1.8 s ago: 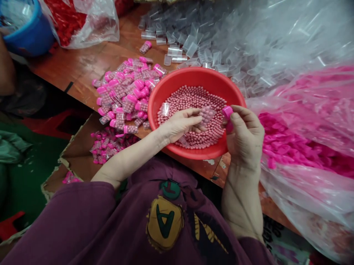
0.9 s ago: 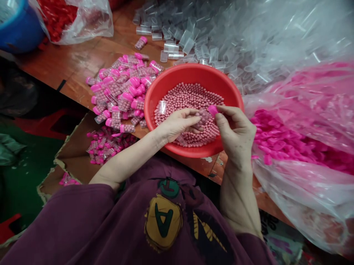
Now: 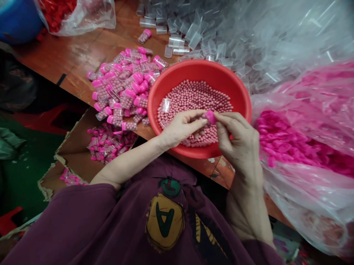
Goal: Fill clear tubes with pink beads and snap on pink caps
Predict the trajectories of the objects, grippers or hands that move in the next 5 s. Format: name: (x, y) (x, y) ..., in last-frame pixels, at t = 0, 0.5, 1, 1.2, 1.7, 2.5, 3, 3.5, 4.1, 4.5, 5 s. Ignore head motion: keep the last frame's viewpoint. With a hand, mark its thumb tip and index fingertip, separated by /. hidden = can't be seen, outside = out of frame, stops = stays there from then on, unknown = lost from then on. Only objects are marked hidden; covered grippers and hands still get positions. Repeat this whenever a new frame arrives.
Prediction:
clear tube with pink beads: (201, 122) (207, 130) (207, 141) (209, 129) (202, 123) (170, 91) hidden hidden hidden hidden hidden
pink cap: (210, 117) (219, 127) (219, 139) (220, 126) (209, 114) (174, 81) hidden hidden hidden hidden hidden
clear tube with pink beads: hidden hidden hidden hidden hidden (193, 117) hidden hidden hidden (232, 120) (211, 116)
left hand: (210, 119)/(213, 116) (222, 130)/(220, 127) (226, 136)/(221, 137) (222, 126)/(218, 125) (214, 117)/(208, 116) (173, 76)/(172, 69) (186, 110)/(195, 103) (198, 121)/(210, 113) (198, 128)/(199, 128) (227, 130)/(230, 124) (213, 114)/(219, 114)
right hand: (216, 123)/(208, 116) (234, 102)/(213, 102) (230, 110)/(203, 96) (249, 107)/(224, 104) (192, 127)/(209, 103) (209, 110)/(224, 87) (194, 117)/(191, 104) (208, 121)/(218, 103) (281, 152)/(273, 148) (245, 161)/(241, 157) (238, 157)/(238, 157)

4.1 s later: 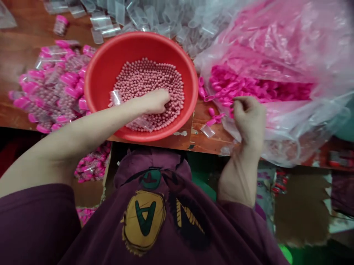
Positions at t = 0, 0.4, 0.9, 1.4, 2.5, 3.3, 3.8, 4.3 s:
clear tube with pink beads: hidden (178, 86) (153, 90) (157, 96) (151, 98) (150, 100) (147, 100) (145, 99)
pink cap: hidden hidden (211, 116) (192, 77) (153, 85) (162, 86) (146, 89) (147, 90)
left hand: (161, 108)/(163, 107) (177, 98)/(178, 91) (153, 87)/(160, 85) (154, 92)/(162, 90) (151, 94)/(154, 92) (151, 97)/(153, 95) (151, 92)/(152, 92) (148, 92)/(151, 90)
right hand: (234, 100)/(228, 99) (213, 121)/(209, 119) (206, 120)/(206, 119) (190, 80)/(179, 68) (158, 85)/(153, 82) (166, 87)/(159, 87) (152, 89)/(146, 89) (151, 91)/(146, 88)

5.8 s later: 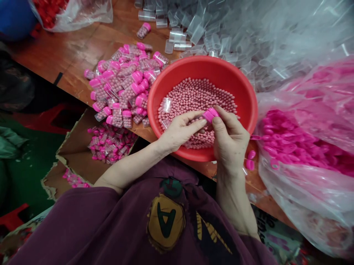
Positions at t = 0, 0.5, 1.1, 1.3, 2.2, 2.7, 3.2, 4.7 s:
clear tube with pink beads: hidden hidden hidden hidden (189, 128) (198, 125) (191, 96) (191, 96)
left hand: (213, 117)/(212, 116) (205, 115)/(207, 114) (212, 118)/(210, 116) (213, 114)/(208, 115) (179, 122)/(185, 122) (182, 123)/(193, 111) (178, 119)/(183, 113) (210, 122)/(211, 124)
right hand: (212, 118)/(212, 105) (196, 127)/(204, 106) (192, 128)/(206, 110) (189, 128)/(202, 104) (193, 132)/(190, 122) (202, 131)/(199, 127) (207, 112)/(212, 92) (271, 163)/(266, 154)

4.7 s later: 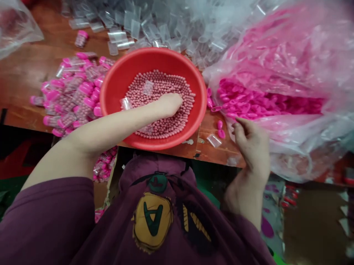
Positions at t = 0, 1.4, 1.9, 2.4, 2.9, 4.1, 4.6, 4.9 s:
clear tube with pink beads: hidden (163, 111) (162, 108) (158, 111) (162, 126) (162, 119) (120, 100) hidden
pink cap: hidden (165, 100) (169, 98) (158, 103) (169, 118) (166, 108) (122, 90) hidden
clear tube with pink beads: (148, 88) (148, 88) (148, 88) (148, 88) (148, 88) (148, 88) (148, 88) (162, 87)
left hand: (176, 107)/(179, 108) (161, 104)/(169, 101) (163, 107)/(166, 105) (163, 105)/(165, 106) (172, 118)/(170, 123) (166, 104)/(165, 114) (129, 102)/(122, 89) (146, 85)/(152, 89)
right hand: (231, 125)/(227, 119) (171, 102)/(167, 95) (168, 102)/(172, 97) (162, 104)/(158, 104) unknown

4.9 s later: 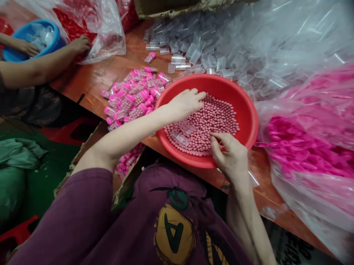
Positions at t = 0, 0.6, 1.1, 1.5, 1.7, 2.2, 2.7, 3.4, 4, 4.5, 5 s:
clear tube with pink beads: (202, 110) (227, 116) (254, 123) (224, 133) (213, 136) (215, 138) (215, 142) (210, 142) (212, 142) (210, 142) (214, 135)
pink cap: hidden hidden hidden hidden (280, 137) (223, 128) (225, 131) (219, 133) (224, 131) (222, 134) (223, 129)
left hand: (194, 105)/(196, 109) (195, 113)/(192, 115) (249, 125)/(246, 129) (222, 125)/(233, 126) (214, 121)/(228, 129) (216, 136)/(226, 133) (217, 136)/(222, 138) (215, 132)/(220, 138) (222, 129)/(216, 138) (219, 130)/(214, 135) (217, 131)/(221, 131)
right hand: (210, 138)/(205, 135) (211, 138)/(203, 134) (258, 141)/(261, 141) unknown

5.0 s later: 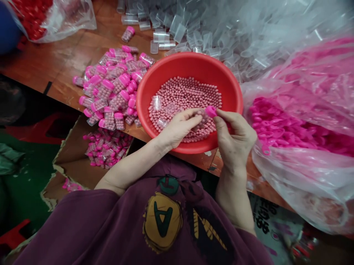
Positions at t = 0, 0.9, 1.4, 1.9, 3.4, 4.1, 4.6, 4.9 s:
clear tube with pink beads: (201, 118) (198, 120) (201, 120) (199, 119) (196, 119) (193, 120) (182, 118) hidden
pink cap: (211, 111) (210, 113) (212, 116) (212, 115) (204, 114) (200, 114) (187, 111) hidden
left hand: (205, 114)/(208, 114) (209, 113)/(211, 114) (210, 119)/(214, 117) (208, 120)/(206, 115) (211, 115)/(200, 113) (207, 119)/(199, 114) (188, 104)/(186, 104) (111, 68)/(108, 59)
right hand: (216, 117)/(215, 109) (217, 120)/(226, 103) (214, 119)/(211, 104) (209, 119)/(215, 107) (189, 127)/(202, 106) (193, 124)/(197, 108) (177, 127)/(187, 99) (176, 121)/(174, 118)

